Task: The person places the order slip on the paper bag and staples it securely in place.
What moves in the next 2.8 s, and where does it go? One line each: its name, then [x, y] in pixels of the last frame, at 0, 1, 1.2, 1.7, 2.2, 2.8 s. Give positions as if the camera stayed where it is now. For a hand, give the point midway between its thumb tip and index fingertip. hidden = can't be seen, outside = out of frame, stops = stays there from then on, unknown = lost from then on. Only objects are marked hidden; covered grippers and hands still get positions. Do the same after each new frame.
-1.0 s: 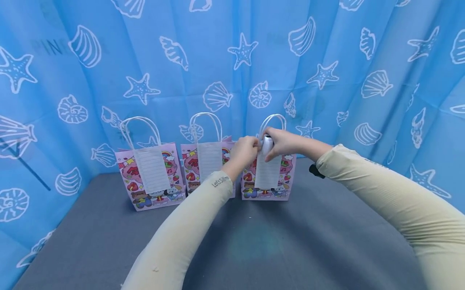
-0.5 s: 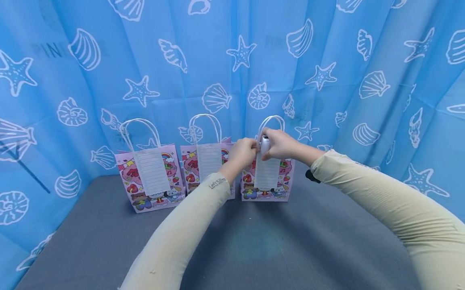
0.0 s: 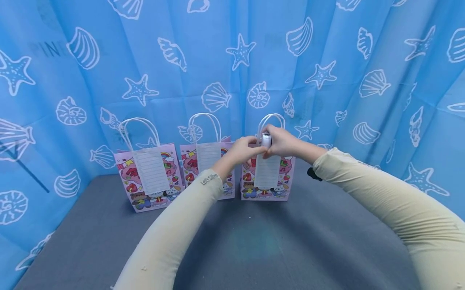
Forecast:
small white stapler: [266, 140] [264, 139] [267, 136] [309, 131] [320, 167] hidden
left hand: [269, 146] [270, 146] [270, 141] [257, 134] [232, 156] unknown
right hand: [266, 147] [267, 146] [269, 140] [311, 129] [317, 166] unknown

